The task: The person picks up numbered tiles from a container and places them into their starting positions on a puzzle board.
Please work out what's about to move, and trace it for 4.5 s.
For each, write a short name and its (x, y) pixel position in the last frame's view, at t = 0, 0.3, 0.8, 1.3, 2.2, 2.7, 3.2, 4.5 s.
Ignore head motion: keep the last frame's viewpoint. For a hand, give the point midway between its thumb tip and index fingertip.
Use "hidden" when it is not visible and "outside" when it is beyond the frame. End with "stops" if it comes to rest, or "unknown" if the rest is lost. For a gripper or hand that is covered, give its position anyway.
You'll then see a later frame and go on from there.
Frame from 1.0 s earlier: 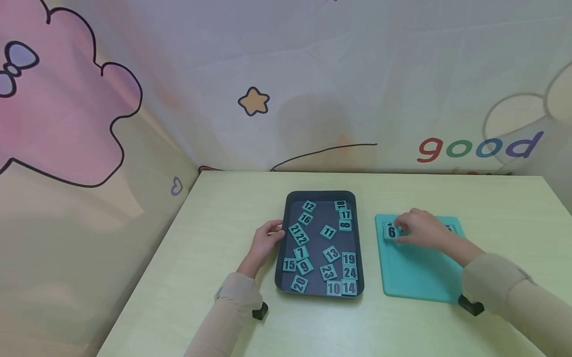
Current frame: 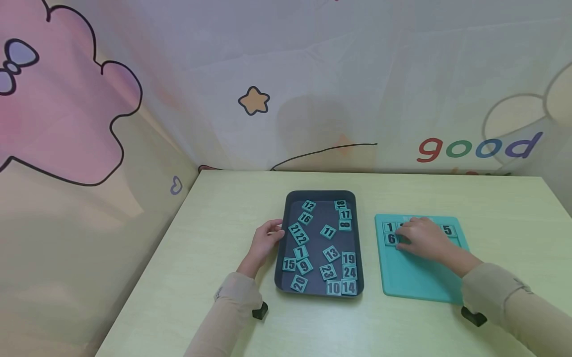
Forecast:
teal number 7 tile: (300, 253) (300, 253) (300, 253) (300, 253) (301, 253) (308, 252) (334, 236) (407, 234)
right hand: (391, 237) (387, 235) (357, 225) (320, 237) (304, 249) (309, 246) (335, 232) (403, 230)

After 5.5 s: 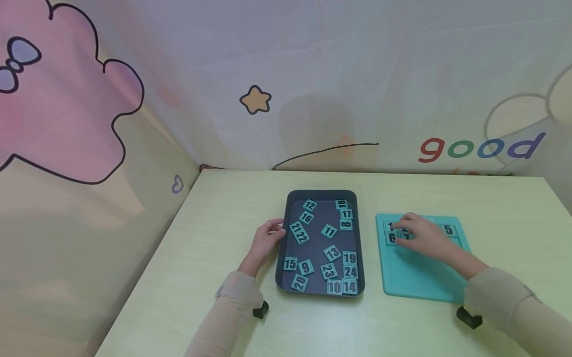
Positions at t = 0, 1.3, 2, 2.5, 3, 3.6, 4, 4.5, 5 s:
teal number 8 tile: (346, 224) (345, 224) (345, 225) (340, 231) (340, 225) (368, 216) (394, 218) (422, 229) (422, 240)
right hand: (389, 232) (344, 221) (341, 221) (340, 226) (341, 222) (367, 213) (392, 216) (418, 226) (418, 237)

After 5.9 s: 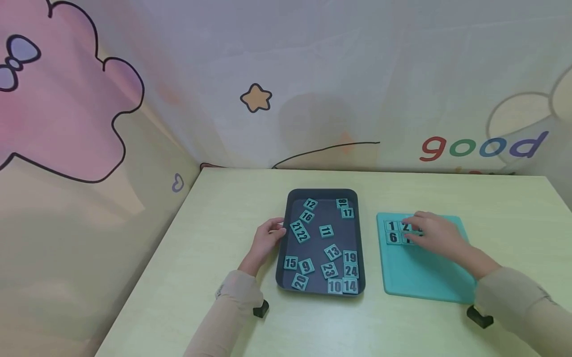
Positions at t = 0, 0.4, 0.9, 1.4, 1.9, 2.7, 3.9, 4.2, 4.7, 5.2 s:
teal number 9 tile: (306, 266) (306, 266) (306, 266) (306, 266) (306, 266) (313, 262) (390, 227) (411, 227) (431, 232) (438, 239)
right hand: (398, 227) (364, 228) (332, 237) (314, 253) (309, 259) (316, 256) (389, 224) (409, 223) (427, 229) (433, 234)

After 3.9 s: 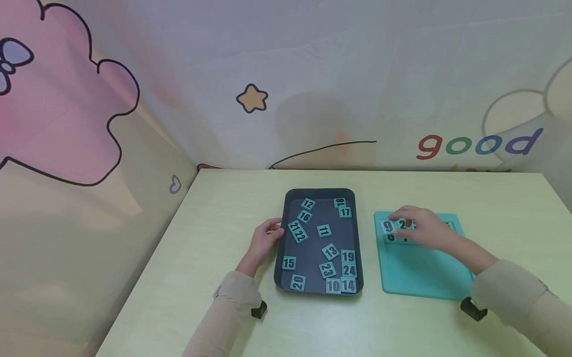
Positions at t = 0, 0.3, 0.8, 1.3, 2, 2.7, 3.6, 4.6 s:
teal number 9 tile: (387, 226) (408, 226) (428, 231) (435, 237) (434, 238) hidden (435, 238) (435, 238)
right hand: (387, 223) (406, 222) (424, 228) (431, 232) (426, 233) (392, 230) (342, 261) (330, 276)

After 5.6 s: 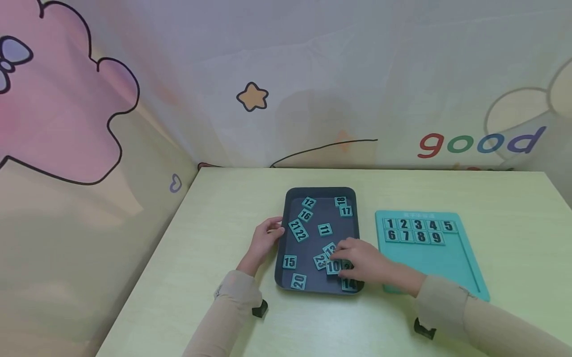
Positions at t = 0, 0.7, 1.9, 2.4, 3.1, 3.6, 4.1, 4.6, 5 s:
teal number 10 tile: (333, 267) (379, 243) (448, 235) (455, 239) stops
right hand: (334, 261) (376, 239) (439, 231) (445, 235) (442, 234) (419, 226) (385, 225) (353, 225) (335, 228)

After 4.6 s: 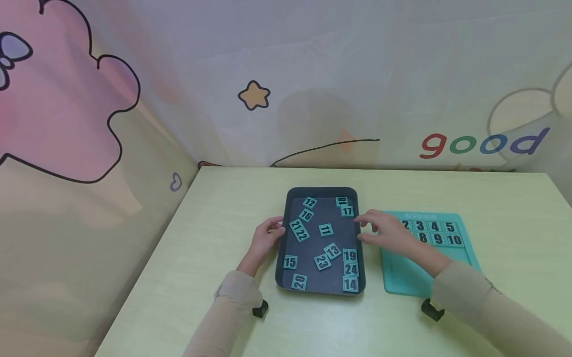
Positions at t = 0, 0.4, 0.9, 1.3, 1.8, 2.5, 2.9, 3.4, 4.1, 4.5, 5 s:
teal number 11 tile: (325, 230) (325, 230) (325, 230) (326, 230) (325, 232) (340, 228) (367, 227) (393, 230) (396, 249) stops
right hand: (354, 226) (336, 229) (331, 230) (328, 233) (325, 231) (340, 225) (364, 224) (389, 228) (392, 245) (391, 246) (380, 235)

